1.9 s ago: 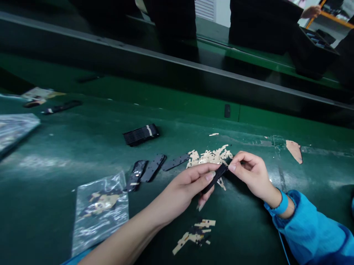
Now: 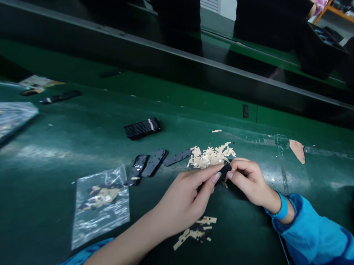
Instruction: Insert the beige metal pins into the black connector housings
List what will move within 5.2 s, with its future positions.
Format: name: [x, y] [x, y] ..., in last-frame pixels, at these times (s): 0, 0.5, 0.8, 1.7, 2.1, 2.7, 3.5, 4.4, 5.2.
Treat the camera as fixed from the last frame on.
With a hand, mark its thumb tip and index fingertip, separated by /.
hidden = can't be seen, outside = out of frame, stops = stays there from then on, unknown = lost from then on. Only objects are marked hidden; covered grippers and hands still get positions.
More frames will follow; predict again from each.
flat black plastic housing: [223, 172] [216, 168] [225, 170] [234, 165] [240, 122] [267, 127] stops
beige and black flexible strip: [207, 220] [207, 220] [207, 220] [207, 220] [207, 220] [212, 219] [230, 201] [216, 176] [218, 172]
left hand: [218, 177]/[230, 166] [217, 169]/[225, 159] [218, 173]/[226, 159] [215, 171]/[226, 162] [209, 161]/[209, 135] [214, 188]/[215, 193] [214, 218]/[181, 223] [213, 166]/[215, 169] [208, 169]/[218, 171]
right hand: [227, 173]/[237, 185] [226, 169]/[226, 171] [224, 169]/[223, 173] [227, 158]/[229, 172] [245, 117]/[250, 128] [219, 218]/[221, 219] [236, 205]/[244, 206] [223, 178]/[222, 183] [223, 172]/[221, 179]

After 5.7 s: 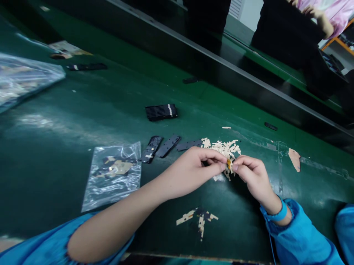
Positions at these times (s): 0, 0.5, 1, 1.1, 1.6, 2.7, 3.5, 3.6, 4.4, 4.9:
left hand: [225, 166]/[229, 170] [223, 165]/[224, 174] [223, 168]/[224, 175] [222, 164]/[222, 172] [227, 165]/[228, 159] [225, 169]/[227, 175] [231, 172]/[231, 177] [231, 170]/[232, 171] [236, 168]/[226, 177] [235, 167]/[227, 175]
right hand: [233, 167]/[232, 173] [232, 169]/[228, 173] [233, 169]/[228, 175] [231, 168]/[232, 178] [233, 172]/[232, 178] [230, 168]/[232, 170] [232, 167]/[235, 170] [234, 166]/[237, 169] [226, 175]/[231, 175] [229, 173]/[233, 175]

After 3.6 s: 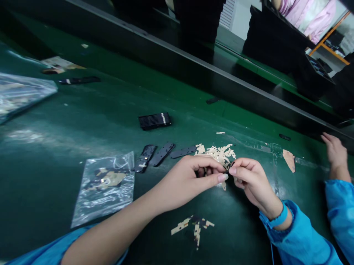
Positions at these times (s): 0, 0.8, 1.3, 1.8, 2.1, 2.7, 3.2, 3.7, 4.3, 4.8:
flat black plastic housing: [163, 154] [163, 154] [163, 154] [163, 154] [163, 149] [165, 142] [162, 136] [216, 163] [216, 162] [220, 165]
beige and black flexible strip: [228, 170] [224, 175] [224, 176] [224, 177] [222, 174] [220, 173] [221, 173] [225, 175] [225, 166] [224, 168]
left hand: [225, 175]/[226, 176] [229, 172]/[220, 182] [228, 172]/[221, 180] [233, 171]/[221, 179] [195, 143]/[189, 151] [173, 142]/[164, 150] [175, 139]/[168, 147] [231, 169]/[218, 170] [223, 167]/[220, 155] [220, 175]/[225, 154]
right hand: [227, 170]/[231, 173] [219, 180]/[225, 180] [223, 177]/[227, 179] [224, 175]/[227, 178] [224, 173]/[225, 175] [222, 171]/[223, 174] [222, 172]/[223, 174] [223, 174]/[224, 176] [226, 163]/[225, 166] [225, 164]/[225, 167]

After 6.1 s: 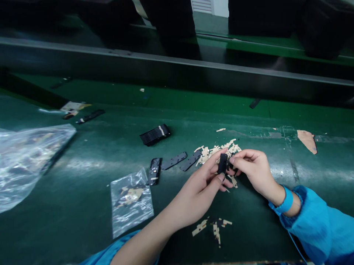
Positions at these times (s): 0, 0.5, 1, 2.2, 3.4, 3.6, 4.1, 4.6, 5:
left hand: [224, 174]/[228, 149] [224, 174]/[229, 150] [224, 174]/[228, 150] [226, 174]/[228, 150] [226, 175]/[228, 151] [226, 173]/[230, 152] [224, 166]/[231, 157] [225, 167]/[234, 157] [223, 167]/[235, 160]
right hand: [229, 160]/[230, 164] [229, 162]/[230, 165] [228, 161]/[230, 166] [227, 164]/[231, 164] [225, 169]/[231, 162] [226, 162]/[231, 168] [225, 166]/[229, 169] [225, 168]/[232, 169] [232, 159]/[237, 162]

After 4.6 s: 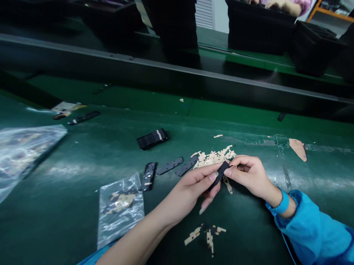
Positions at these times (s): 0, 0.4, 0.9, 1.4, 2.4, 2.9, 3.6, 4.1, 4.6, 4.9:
flat black plastic housing: [218, 176] [213, 177] [215, 175] [217, 176] [217, 172] [215, 172] [215, 170] [223, 168] [222, 164] [228, 156]
left hand: [222, 173]/[231, 164] [220, 172]/[232, 166] [219, 173]/[231, 166] [220, 174]/[231, 170] [215, 175]/[228, 167] [214, 175]/[229, 164] [219, 174]/[224, 183] [217, 179]/[225, 164] [216, 173]/[226, 162] [215, 172]/[218, 150]
right hand: [221, 173]/[228, 175] [229, 165]/[233, 168] [228, 166]/[232, 165] [228, 165]/[232, 169] [226, 173]/[233, 183] [228, 172]/[233, 182] [225, 170]/[223, 174] [226, 172]/[229, 180] [226, 161]/[229, 173] [238, 141]/[242, 152]

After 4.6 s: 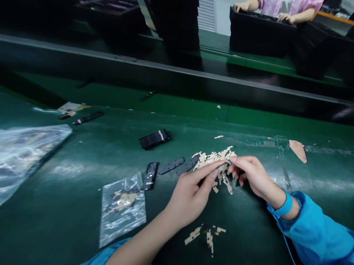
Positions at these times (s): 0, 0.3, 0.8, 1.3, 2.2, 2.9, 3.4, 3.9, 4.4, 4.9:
flat black plastic housing: [222, 163] [228, 156] [249, 122] stops
beige and black flexible strip: [220, 230] [220, 230] [220, 231] [225, 219] [223, 195] [222, 168] [222, 169] [220, 176] [220, 177] [211, 165]
left hand: [216, 173]/[226, 163] [215, 172]/[218, 150] [213, 192]/[217, 188] [211, 226]/[213, 225] [225, 187]/[232, 184] [218, 170]/[228, 170] [211, 167]/[218, 169] [221, 177]/[224, 184] [218, 175]/[222, 180] [211, 167]/[213, 170]
right hand: [226, 161]/[229, 173] [238, 142]/[242, 153] [225, 229]/[227, 222] [236, 216]/[235, 217] [232, 195]/[231, 202] [228, 170]/[225, 174] [230, 170]/[228, 176] [231, 174]/[229, 181] [227, 175]/[224, 178] [232, 170]/[232, 178]

